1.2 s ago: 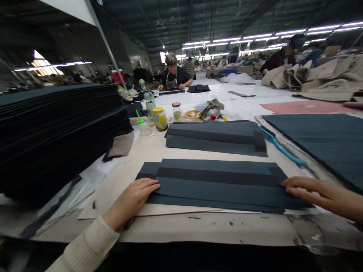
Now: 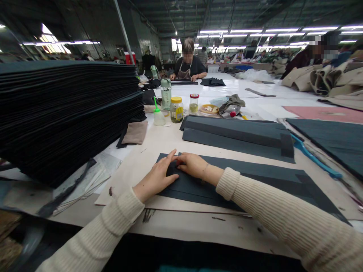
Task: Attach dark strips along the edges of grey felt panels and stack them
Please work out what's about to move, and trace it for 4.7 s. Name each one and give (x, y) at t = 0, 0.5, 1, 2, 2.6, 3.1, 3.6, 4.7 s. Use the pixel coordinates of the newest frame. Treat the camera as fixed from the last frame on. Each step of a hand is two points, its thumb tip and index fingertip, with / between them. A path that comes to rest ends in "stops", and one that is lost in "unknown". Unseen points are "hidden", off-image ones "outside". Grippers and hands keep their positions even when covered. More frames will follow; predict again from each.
long dark strip: (241, 175) (243, 179) (274, 176) (343, 143) (242, 173) (253, 177) stops
left hand: (176, 175)/(176, 152) (179, 175)/(182, 159) (178, 175)/(182, 165) (242, 161)/(229, 129) (191, 157)/(188, 153) (182, 162)/(184, 151) (214, 180)/(218, 165) (327, 213)/(325, 213)
right hand: (179, 168)/(176, 166) (214, 179)/(216, 182) (320, 173)/(318, 177) (280, 95)/(278, 98) (258, 145)/(241, 139) (332, 202)/(312, 192) (342, 216)/(328, 209) (329, 184)/(323, 186)

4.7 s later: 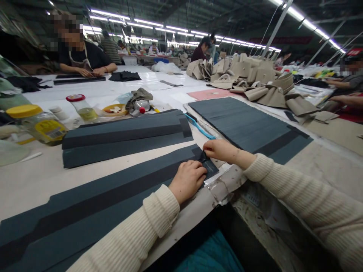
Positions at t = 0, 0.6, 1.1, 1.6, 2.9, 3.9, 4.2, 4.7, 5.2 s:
long dark strip: (125, 193) (125, 193) (124, 190) (121, 193) (119, 191) (118, 196) stops
left hand: (206, 177)/(207, 176) (206, 177)/(207, 175) (205, 181)/(211, 175) (204, 180)/(209, 176) (204, 181)/(210, 176) (208, 178)/(200, 161) (208, 178)/(203, 161) (170, 181)/(167, 163) (108, 206)/(111, 183)
right hand: (206, 151)/(206, 154) (209, 164)/(203, 161) (203, 153)/(202, 154) (206, 157)/(201, 156) (204, 151)/(200, 151) (211, 167)/(207, 163) (206, 159)/(197, 152) (203, 174)/(199, 157) (200, 165)/(198, 152)

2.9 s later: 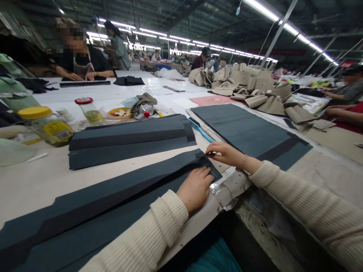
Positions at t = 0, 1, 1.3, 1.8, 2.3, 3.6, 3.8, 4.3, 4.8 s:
grey felt panel with dark end tab: (142, 190) (144, 194) (144, 194) (144, 194) (144, 194) (159, 173) (136, 204) (135, 210) (135, 210)
grey felt base panel: (128, 218) (128, 218) (128, 218) (128, 218) (128, 218) (142, 211) (124, 241) (120, 247) (120, 247)
long dark strip: (130, 193) (129, 197) (129, 197) (129, 197) (129, 197) (150, 176) (125, 207) (123, 209) (123, 209)
left hand: (210, 186)/(215, 181) (213, 183)/(205, 166) (214, 182)/(207, 165) (176, 184)/(172, 166) (114, 208)/(117, 185) (6, 219)/(19, 208) outside/(4, 220) (118, 234)/(122, 200) outside
right hand: (209, 156)/(205, 156) (216, 171)/(211, 167) (211, 164)/(202, 157) (207, 178)/(203, 161) (205, 170)/(202, 157) unknown

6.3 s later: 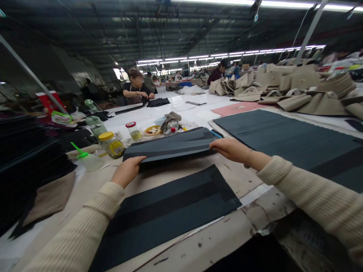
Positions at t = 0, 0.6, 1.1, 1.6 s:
grey felt panel with dark strip: (173, 150) (173, 170) (170, 190) (176, 203)
left hand: (138, 163)/(146, 157) (126, 175)/(137, 161) (93, 203)/(113, 191) unknown
right hand: (215, 148)/(210, 149) (227, 188)/(218, 191) (235, 204)/(224, 205) (239, 197)/(233, 193)

